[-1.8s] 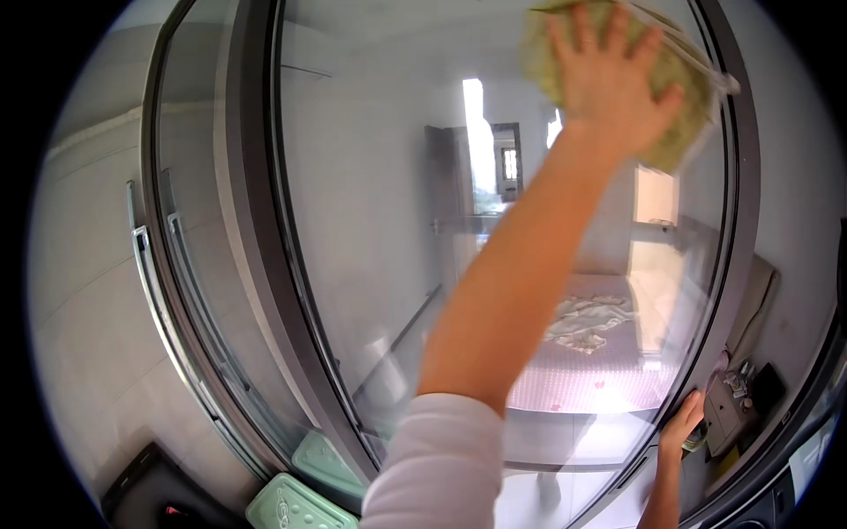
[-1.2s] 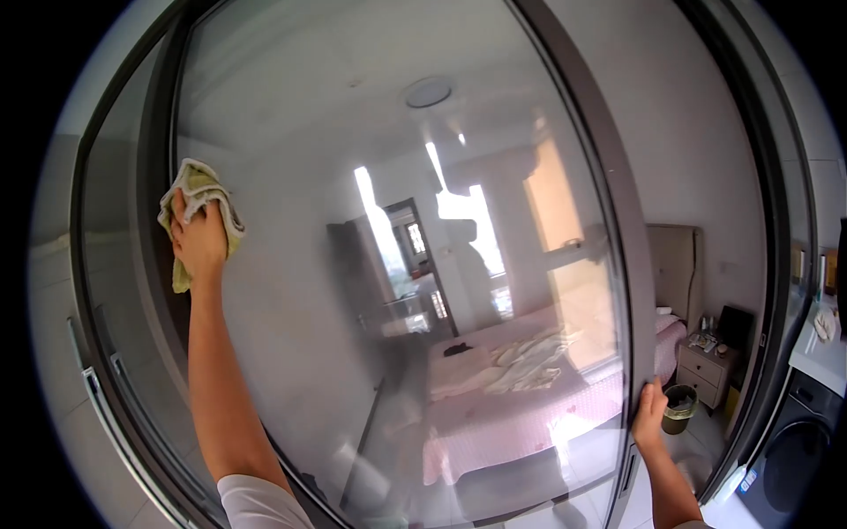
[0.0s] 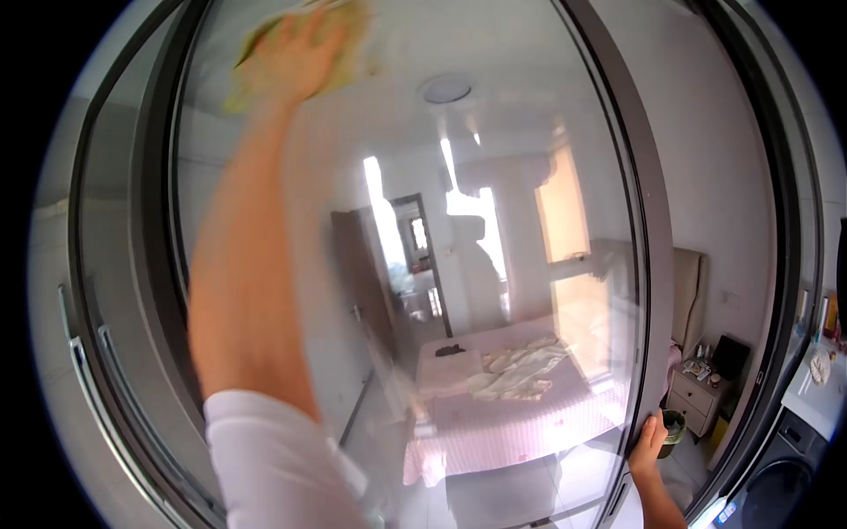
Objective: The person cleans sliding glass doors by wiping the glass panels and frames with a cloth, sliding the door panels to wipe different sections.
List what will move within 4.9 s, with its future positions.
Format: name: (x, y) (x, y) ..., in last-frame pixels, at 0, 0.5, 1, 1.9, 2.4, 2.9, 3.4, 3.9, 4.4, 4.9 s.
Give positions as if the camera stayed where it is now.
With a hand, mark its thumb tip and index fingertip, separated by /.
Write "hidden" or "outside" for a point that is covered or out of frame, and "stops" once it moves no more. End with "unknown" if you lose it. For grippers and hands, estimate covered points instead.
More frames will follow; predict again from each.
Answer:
green cleaning cloth: (302, 53) (236, 65) (522, 27) (592, 370) (599, 313) (607, 425) (621, 360) (607, 472) (604, 335) (571, 452)
left hand: (332, 49)/(325, 19) (270, 24)/(234, 38) (572, 29)/outside (618, 395)/(646, 353) (645, 305)/(650, 252) (616, 450)/(629, 414) (522, 502)/(512, 470) outside outside outside
right hand: (653, 416)/(646, 411) (651, 419)/(646, 411) (649, 418)/(641, 420) (657, 415)/(639, 416) (682, 422)/(687, 401) (583, 460)/(610, 408) (570, 358)/(602, 297) (569, 492)/(574, 468) (564, 352)/(578, 294) (540, 483)/(539, 449)

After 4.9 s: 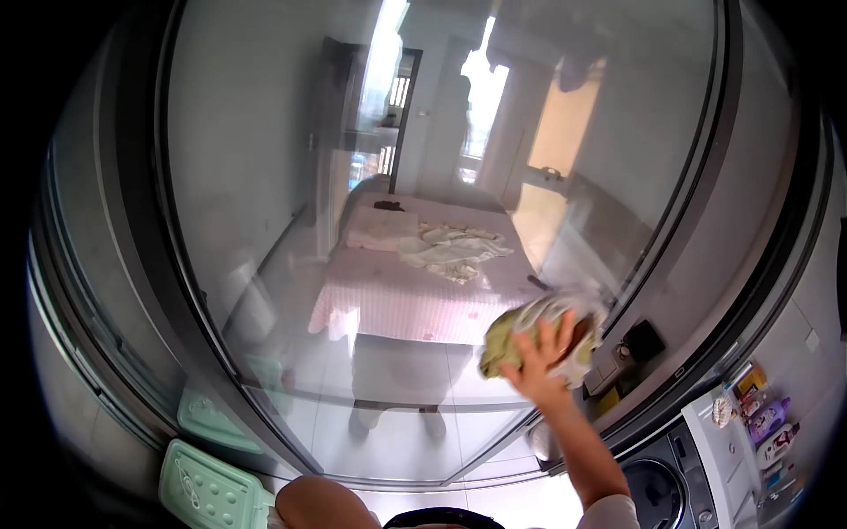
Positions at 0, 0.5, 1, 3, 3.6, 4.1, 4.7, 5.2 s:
green cleaning cloth: (543, 340) (483, 239) (219, 102) hidden (698, 153) (558, 368) (611, 303) (437, 441)
left hand: outside outside (284, 408)/(262, 363) (335, 404)/(286, 361) (337, 401)/(272, 351) (337, 398)/(270, 346) unknown
right hand: (497, 365)/(513, 324) (411, 247)/(437, 181) (212, 183)/(185, 113) unknown

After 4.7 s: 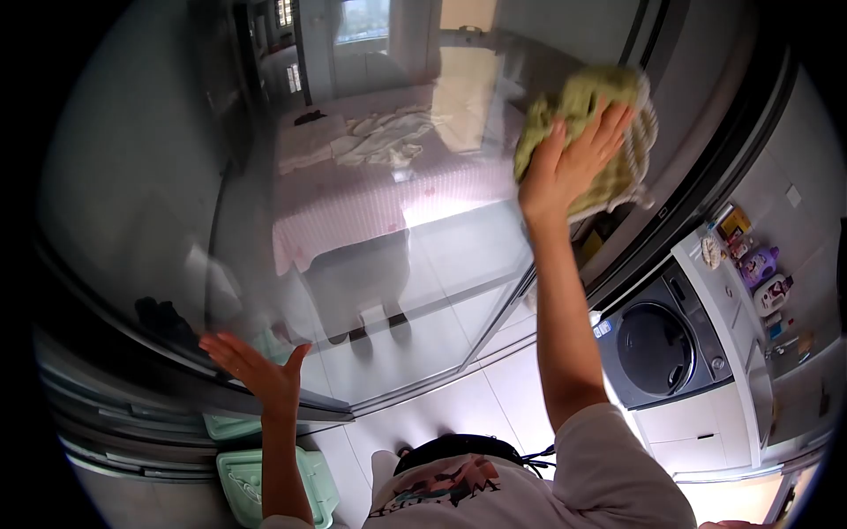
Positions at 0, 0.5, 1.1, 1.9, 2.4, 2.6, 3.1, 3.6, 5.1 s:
green cleaning cloth: (586, 143) (434, 339) (388, 181) (281, 323) (259, 362) (311, 373) (291, 309) (269, 126) hidden
right hand: (547, 123)/(598, 92) (472, 319)/(466, 326) (329, 241)/(315, 182) unknown

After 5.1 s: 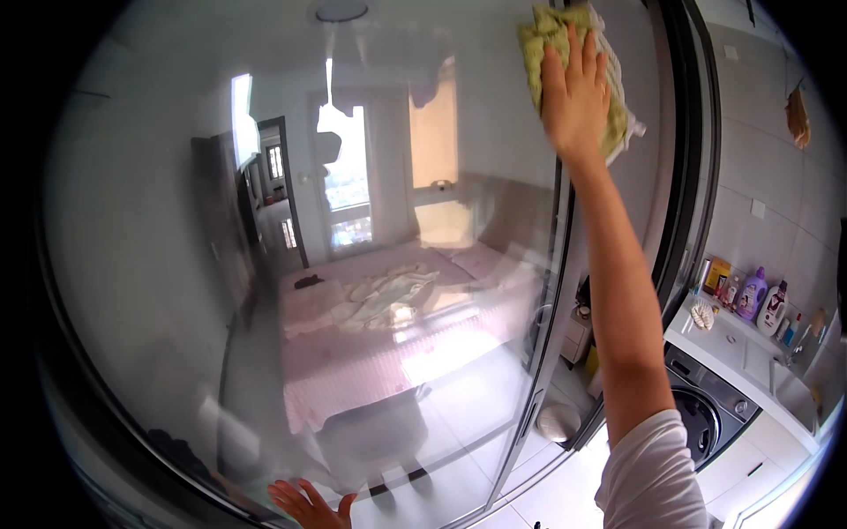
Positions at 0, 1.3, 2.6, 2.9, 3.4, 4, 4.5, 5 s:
green cleaning cloth: (578, 82) (579, 228) (545, 391) (531, 429) (514, 459) (461, 247) (132, 69) (581, 81)
left hand: (356, 497)/(297, 479) (354, 493)/(293, 476) (357, 490)/(296, 475) (354, 493)/(292, 479) (352, 492)/(294, 478) (356, 508)/(306, 477) (353, 510)/(313, 478) (354, 503)/(315, 473)
right hand: (545, 55)/(571, 29) (566, 215)/(566, 204) (545, 379)/(540, 379) (513, 422)/(536, 406) (521, 437)/(500, 432) (390, 271)/(428, 249) unknown

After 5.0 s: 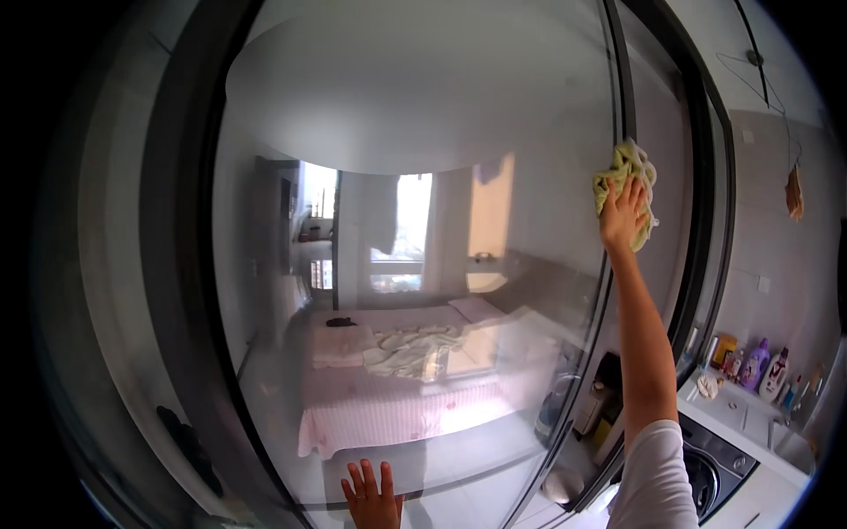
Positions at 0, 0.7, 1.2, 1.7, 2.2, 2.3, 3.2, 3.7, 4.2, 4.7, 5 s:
green cleaning cloth: (625, 193) (303, 37) (562, 17) outside (262, 167) (262, 220) (327, 329) (386, 497) (518, 409) (486, 497) (526, 360)
left hand: (403, 502)/(382, 465) (405, 497)/(383, 463) (399, 498)/(385, 470) (404, 495)/(393, 468) (404, 504)/(385, 470) (409, 509)/(388, 476) outside/(401, 526) outside outside/(359, 519) outside unknown
right hand: (607, 181)/(630, 173) (274, 46)/outside (539, 15)/outside outside (234, 211)/(222, 148) (245, 279)/(222, 222) (316, 351)/(294, 297) (389, 515)/(365, 500) (492, 413)/(527, 390) (463, 501)/(486, 489) (510, 357)/(547, 330)

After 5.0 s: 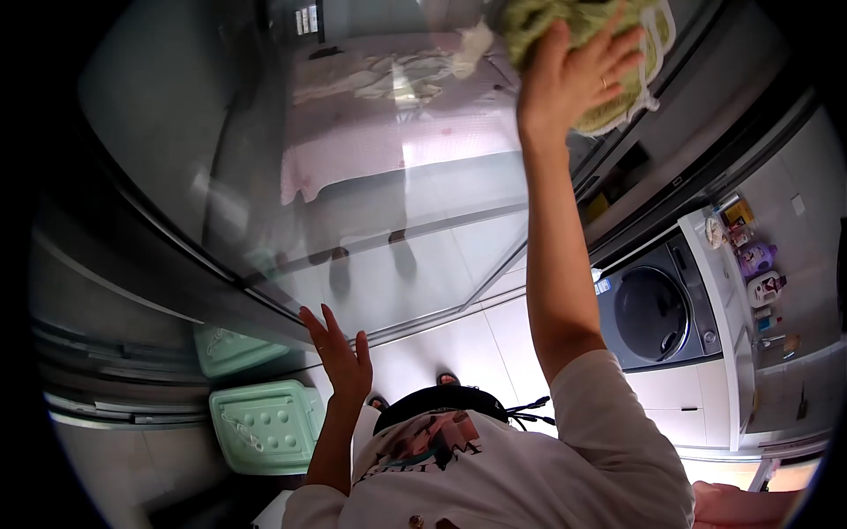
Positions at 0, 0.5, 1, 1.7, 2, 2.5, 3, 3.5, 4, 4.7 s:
green cleaning cloth: (585, 56) (516, 230) (307, 250) (300, 232) (337, 264) (332, 333) (318, 317) (298, 321) (302, 317) (354, 312)
right hand: (562, 36)/(623, 31) (507, 214)/(511, 221) (291, 268)/(316, 241) (376, 226)/(371, 211) (370, 222)/(370, 226) (443, 279)/(430, 264) (438, 233)/(444, 227) (423, 238)/(428, 227) (445, 210)/(437, 197) (450, 176)/(450, 195)

